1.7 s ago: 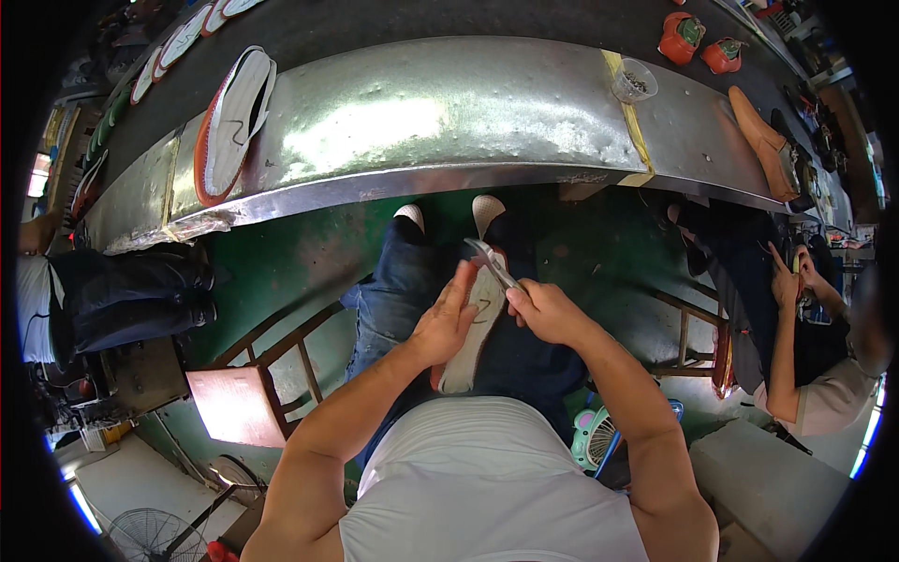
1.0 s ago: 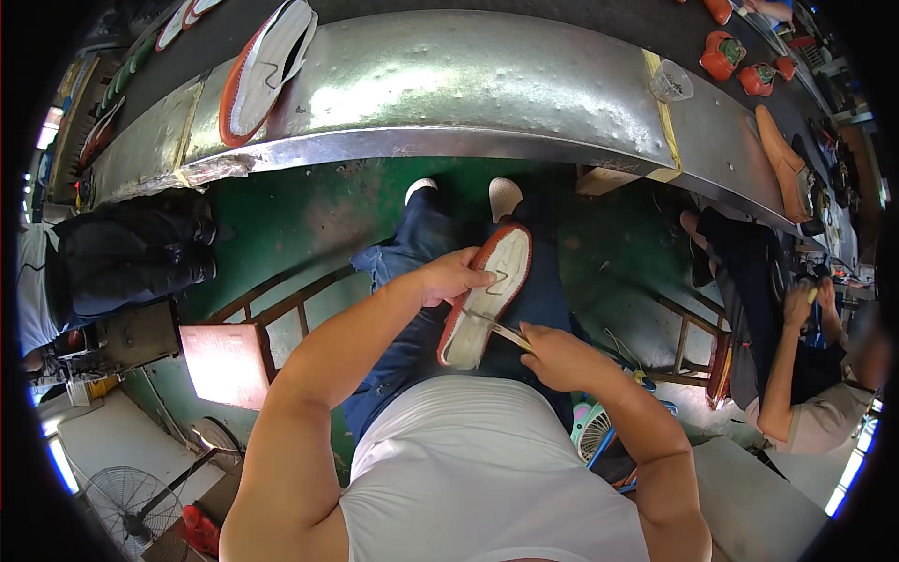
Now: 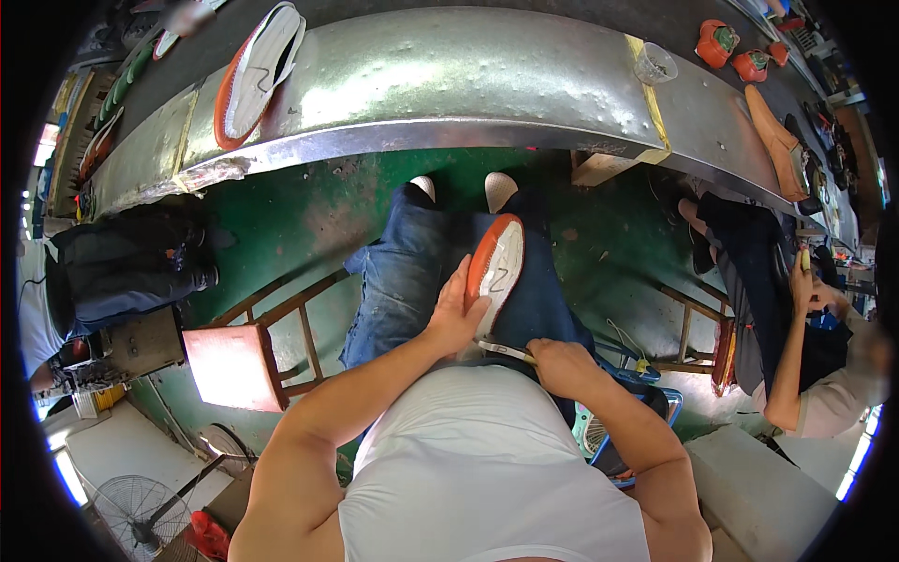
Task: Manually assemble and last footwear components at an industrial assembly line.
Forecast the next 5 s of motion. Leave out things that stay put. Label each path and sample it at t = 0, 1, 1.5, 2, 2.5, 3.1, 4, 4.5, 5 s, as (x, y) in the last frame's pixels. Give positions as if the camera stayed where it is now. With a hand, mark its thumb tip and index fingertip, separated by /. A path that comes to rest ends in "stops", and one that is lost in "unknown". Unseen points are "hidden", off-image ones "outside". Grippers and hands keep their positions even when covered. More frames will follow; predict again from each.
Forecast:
metal lasting pliers: (511, 353) (536, 283) (529, 258) (520, 254) (542, 286) (491, 309) (474, 268) (476, 233) (483, 266)
orange shoe on green last: (490, 281) (410, 117) outside outside stops
orange shoe on green last: (257, 76) (257, 76) (257, 76) (243, 88) (420, 278) (444, 297) (437, 290) (448, 278) (444, 282)
left hand: (482, 304)/(460, 257) (399, 121)/(416, 118) outside (265, 34)/(262, 35) (415, 255)/(415, 200) (432, 256)/(434, 220) (425, 249)/(425, 219) (436, 241)/(433, 210) (392, 239)/(403, 246)
right hand: (537, 362)/(537, 354) (541, 298)/(525, 308) (536, 268)/(520, 279) (526, 262)/(510, 277) (531, 313)/(528, 302) (490, 343)/(477, 336) (479, 289)/(483, 274) (469, 288)/(482, 279) (469, 296)/(473, 282)

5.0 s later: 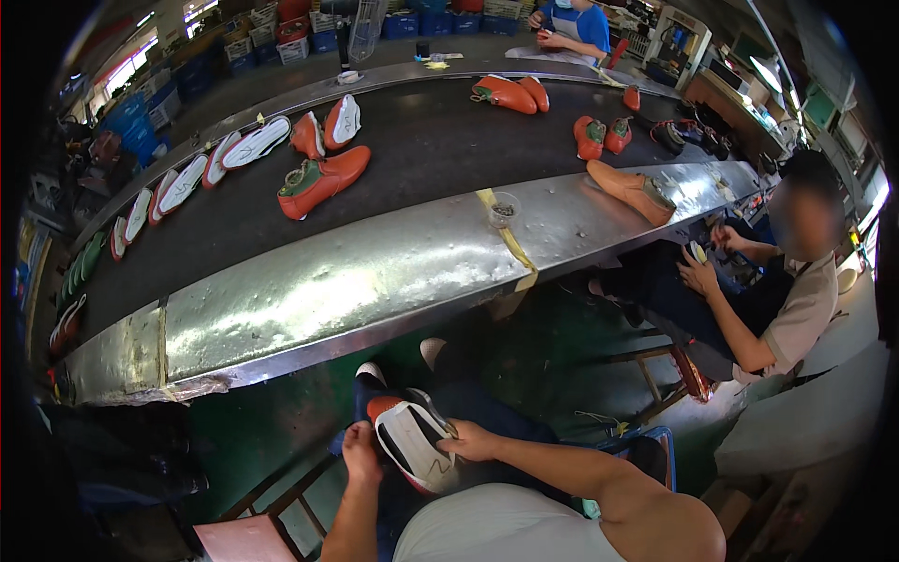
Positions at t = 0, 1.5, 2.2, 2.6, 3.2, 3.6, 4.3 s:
metal lasting pliers: (438, 420) (461, 456) (460, 401) (449, 401) (524, 398) (484, 433) (464, 441)
orange shoe on green last: (413, 443) (443, 427) (441, 427) (438, 426) (427, 425) (439, 436) (432, 435)
left hand: (360, 423)/(371, 426) (405, 431)/(424, 426) (440, 438)/(426, 409) (435, 453)/(404, 434) (455, 403)/(436, 356) (410, 419)/(430, 421) (429, 419)/(420, 410)
right hand: (436, 446)/(436, 435) (475, 470)/(472, 457) (476, 420)/(480, 409) (463, 416)/(469, 407) (518, 417)/(516, 412) (501, 448)/(490, 426) (468, 458)/(468, 455)

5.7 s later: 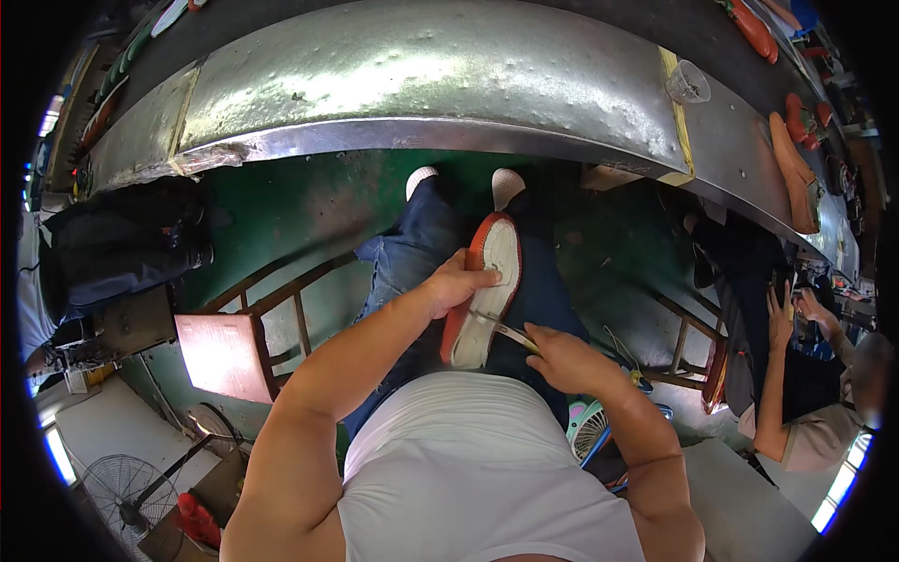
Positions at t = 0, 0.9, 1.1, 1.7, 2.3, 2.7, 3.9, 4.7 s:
metal lasting pliers: (506, 332) (513, 363) (526, 345) (515, 307) (592, 271) (631, 123) (638, 153) (587, 206)
orange shoe on green last: (482, 291) (490, 290) (484, 288) (486, 293) (404, 256) outside outside outside
orange shoe on green last: outside outside outside outside outside outside outside (302, 76)
orange shoe on green last: outside outside outside outside outside outside outside (244, 44)
left hand: (501, 276)/(488, 264) (481, 323)/(456, 265) (475, 333)/(447, 276) (478, 327)/(454, 272) (415, 202)/(425, 186) outside outside (345, 52)/(317, 30)
right hand: (529, 354)/(525, 326) (535, 372)/(537, 364) (542, 369)/(544, 364) (522, 332)/(531, 332) (581, 297)/(597, 274) (634, 143)/(656, 120) (639, 170)/(660, 139) (589, 235)/(613, 207)

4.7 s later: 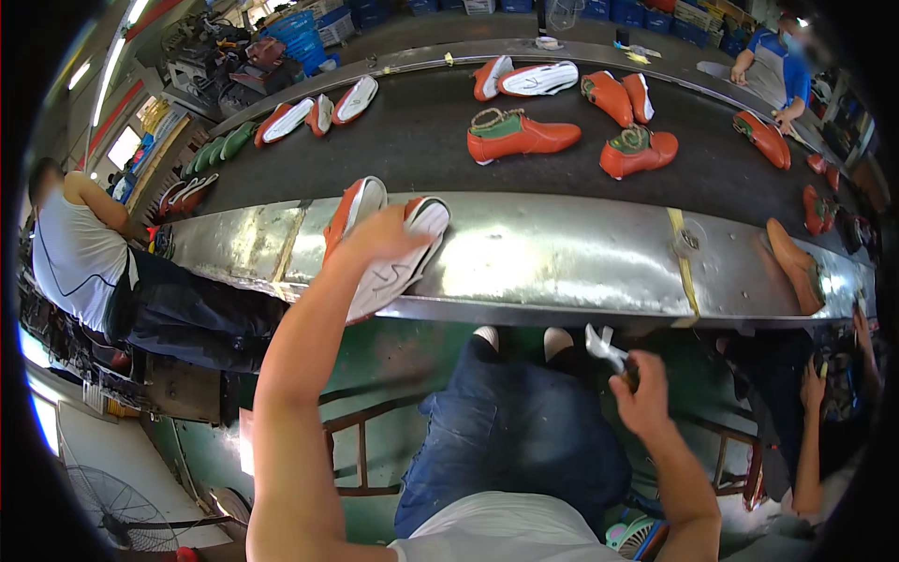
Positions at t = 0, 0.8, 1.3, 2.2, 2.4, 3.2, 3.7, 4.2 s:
metal lasting pliers: (614, 357) (573, 390) (559, 432) (544, 428) (527, 403) (590, 439) (548, 463) (555, 437)
orange shoe on green last: (399, 257) (527, 443) (515, 441) (503, 435) (505, 434) (541, 439) (541, 438) (540, 428)
orange shoe on green last: (353, 219) (344, 251) stops
left hand: (430, 241)/(404, 214) (527, 420)/(531, 379) (515, 407)/(519, 378) (501, 399)/(502, 377) (501, 401)/(501, 375) (517, 462)/(528, 413) (518, 445)/(522, 424) (520, 436)/(517, 413)
right hand: (617, 379)/(633, 354) (554, 429)/(558, 409) (559, 458)/(552, 449) (550, 454)/(554, 447) (532, 426)/(544, 424) (582, 466)/(596, 453) (573, 477)/(573, 462) (569, 454)/(575, 437)

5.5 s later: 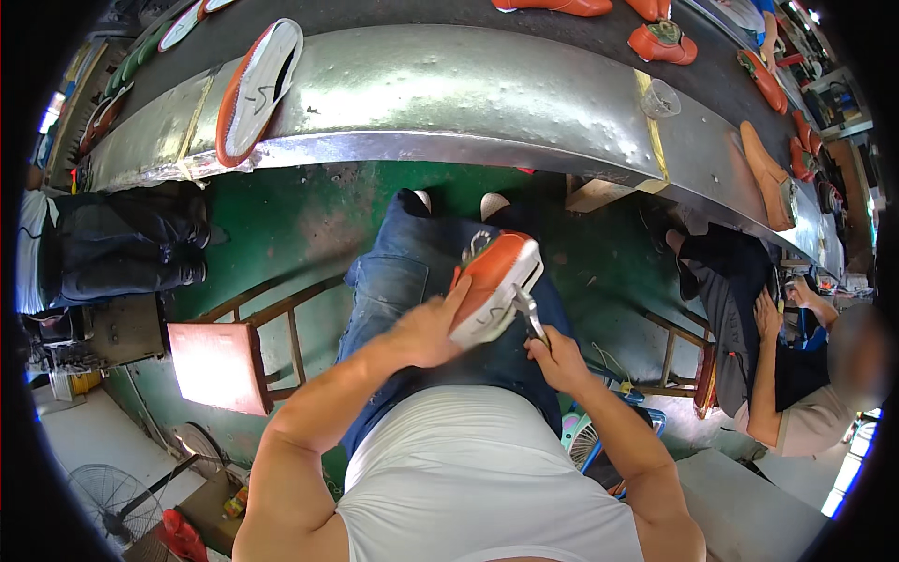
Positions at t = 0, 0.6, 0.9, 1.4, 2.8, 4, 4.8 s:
metal lasting pliers: (532, 316) (535, 329) (508, 312) (503, 304) (495, 342) (499, 335) (524, 318)
orange shoe on green last: (492, 288) (475, 301) (477, 301) (478, 296) (478, 302) (486, 291) outside
left hand: (458, 346)/(462, 275) (462, 257)/(475, 276) (459, 284)/(470, 267) (475, 283)/(468, 257) (485, 292)/(476, 263) (481, 340)/(452, 287) outside
right hand: (527, 347)/(530, 339) (537, 359)/(536, 342) (526, 338)/(527, 310) (509, 334)/(511, 324) (517, 362)/(517, 333) (505, 352)/(519, 351) (529, 331)/(518, 344)

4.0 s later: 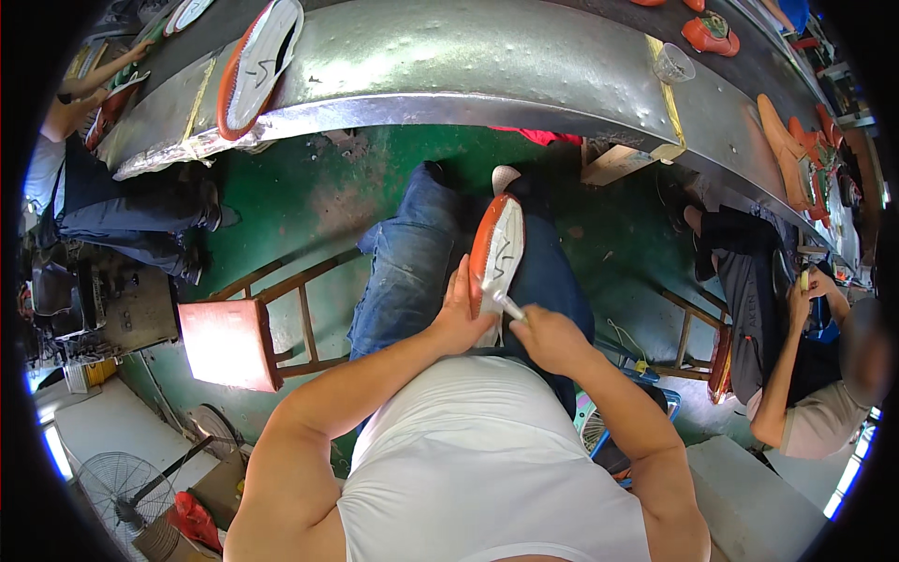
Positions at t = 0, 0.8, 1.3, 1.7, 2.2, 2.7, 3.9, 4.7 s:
metal lasting pliers: (508, 306) (535, 290) (538, 287) (539, 291) (500, 285) (477, 255) (560, 273) (512, 283)
orange shoe on green last: (494, 261) outside outside stops
orange shoe on green last: (258, 67) (258, 67) (247, 101) (435, 259) (459, 275) (449, 268) (503, 265) (499, 262)
left hand: (490, 313)/(460, 259) outside (270, 22)/(269, 27) (425, 230)/(421, 180) (453, 239)/(455, 197) (433, 226)/(434, 195) (467, 307)/(476, 244) (462, 251)/(467, 244)
right hand: (515, 324)/(529, 324) (540, 303)/(529, 318) (543, 297)/(529, 310) (531, 311)/(530, 311) (497, 313)/(488, 303) (497, 280)/(508, 272) (551, 309)/(559, 298) (532, 317)/(529, 281)

